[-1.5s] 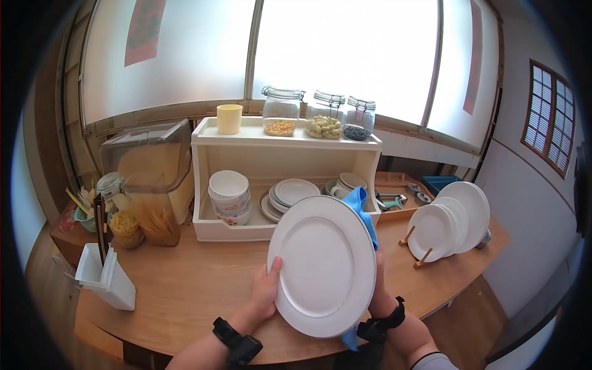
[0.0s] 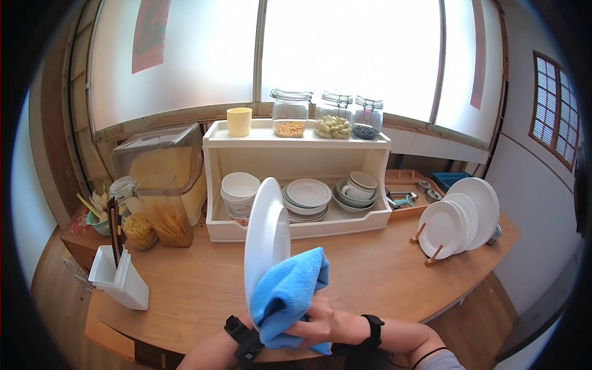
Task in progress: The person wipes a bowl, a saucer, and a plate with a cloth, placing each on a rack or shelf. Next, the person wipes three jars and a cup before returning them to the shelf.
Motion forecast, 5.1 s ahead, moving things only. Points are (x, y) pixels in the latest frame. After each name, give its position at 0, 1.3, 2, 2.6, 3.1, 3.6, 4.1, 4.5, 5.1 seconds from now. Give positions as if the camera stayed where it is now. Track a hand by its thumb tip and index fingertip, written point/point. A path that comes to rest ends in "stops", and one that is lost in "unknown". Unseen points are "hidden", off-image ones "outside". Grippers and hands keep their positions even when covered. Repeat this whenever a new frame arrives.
white plate with thin gray rim line: (267, 245) (256, 250) (256, 242) (295, 248) (394, 208) (501, 193) (490, 209) (473, 220) (462, 218)
blue cloth: (289, 294) (321, 265) (341, 288) (354, 300) (342, 278) (347, 280) (327, 274) (332, 273) (341, 270)
left hand: (300, 282)/(306, 264) (350, 226)/(356, 217) (251, 271)/(261, 266) (316, 243)/(302, 236) (440, 160)/(428, 139) (526, 172)/(529, 166) (509, 193)/(513, 195) (494, 202)/(497, 204) (483, 203)/(485, 201)
right hand: (279, 325)/(271, 314) (326, 229)/(327, 206) (343, 272)/(329, 248) (348, 271)/(336, 267) (345, 266)/(336, 266) (352, 266)/(341, 265) (329, 260)/(319, 256) (337, 262)/(326, 256) (356, 268)/(343, 263)

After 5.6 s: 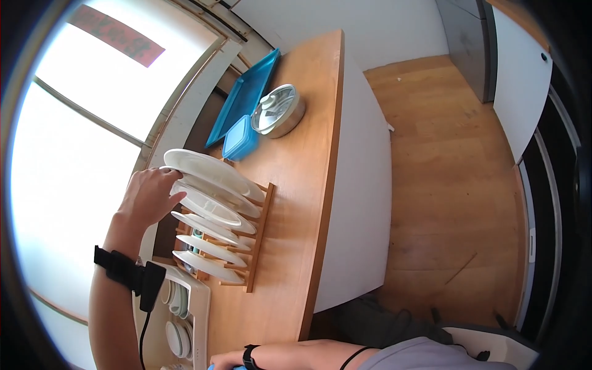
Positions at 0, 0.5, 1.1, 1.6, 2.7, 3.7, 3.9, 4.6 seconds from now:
plain smooth white plate: (215, 191) (215, 191) (223, 195) (166, 174) (217, 353) (222, 361) (221, 360) (222, 356)
blue cloth: (222, 367) (226, 368) (226, 369) outside outside (196, 360) (207, 362) (222, 353)
left hand: (181, 194)/(178, 179) (176, 170)/(179, 164) (189, 177)/(188, 179) (95, 163)/(102, 158) outside outside outside outside
right hand: outside outside outside outside (193, 341)/(197, 341) (178, 355)/(171, 343) (188, 359)/(180, 349) (214, 347)/(203, 345)

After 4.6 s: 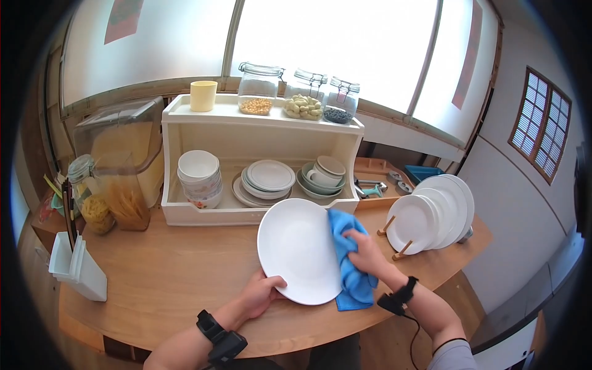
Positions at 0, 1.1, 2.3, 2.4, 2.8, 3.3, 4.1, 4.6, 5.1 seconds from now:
plain smooth white plate: (304, 251) (320, 265) (263, 252) (249, 251) (231, 220) (231, 251) (240, 238) (278, 253) (295, 252)
blue cloth: (351, 260) (388, 276) (303, 238) (287, 247) (277, 296) (284, 263) (310, 271) (285, 351) (386, 241)
left hand: (286, 284)/(288, 263) (258, 245)/(281, 248) (267, 264)/(277, 259) (273, 255)/(284, 248) (238, 257)/(250, 244) (269, 253)/(283, 244) (266, 275)/(285, 276) (246, 239)/(264, 240) (240, 235)/(251, 240)
right hand: (353, 250)/(345, 236) (365, 255)/(364, 245) (303, 211)/(318, 188) (284, 219)/(297, 197) (267, 306)/(276, 282) (287, 212)/(296, 196) (313, 232)/(323, 205) (265, 257)/(267, 244) (399, 224)/(402, 213)

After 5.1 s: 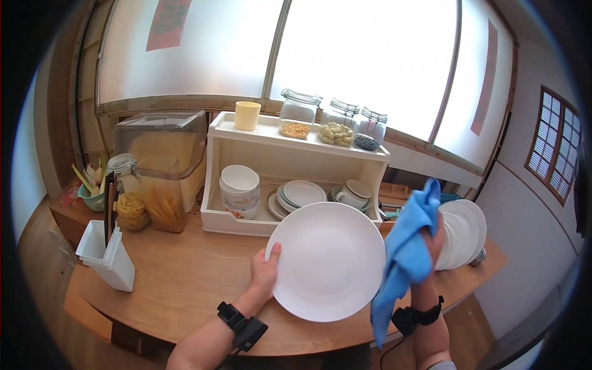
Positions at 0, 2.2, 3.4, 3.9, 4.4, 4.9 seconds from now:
plain smooth white plate: (326, 262) hidden (498, 243) (478, 244) (466, 247) (462, 243)
blue cloth: (405, 254) hidden (356, 246) (348, 232) (344, 230) (343, 236)

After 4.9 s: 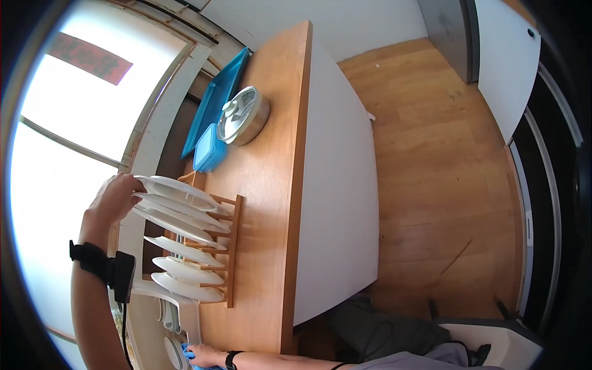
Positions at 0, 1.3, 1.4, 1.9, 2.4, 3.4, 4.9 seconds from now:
white wide-rimmed plate: (182, 194) (188, 197) (188, 197) (131, 171) (70, 307) outside outside
blue cloth: (192, 357) (199, 363) (199, 364) (216, 369) outside outside outside
left hand: (138, 198)/(142, 192) (163, 188)/(173, 181) (164, 186)/(174, 181) (84, 179)/(83, 167) unknown
right hand: (193, 359)/(185, 349) (192, 360)/(189, 351) (192, 360)/(189, 351) (192, 358)/(191, 349) (174, 349)/(174, 344) (192, 353)/(199, 348) outside

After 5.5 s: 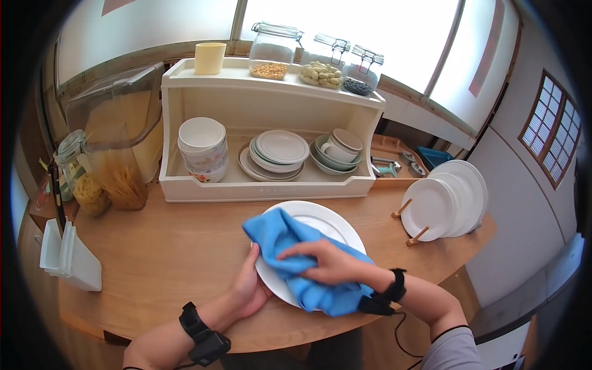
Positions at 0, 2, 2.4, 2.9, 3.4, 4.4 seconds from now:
white wide-rimmed plate: (310, 252) hidden (202, 237) (217, 262) (183, 243) (285, 262)
blue cloth: (305, 264) (355, 230) (268, 257) (316, 239) (264, 281) (328, 349)
right hand: (303, 272)/(283, 255) (355, 246)/(367, 203) (257, 278)/(261, 248) (283, 287)/(320, 259) (246, 285)/(246, 262) (309, 270)/(299, 253)

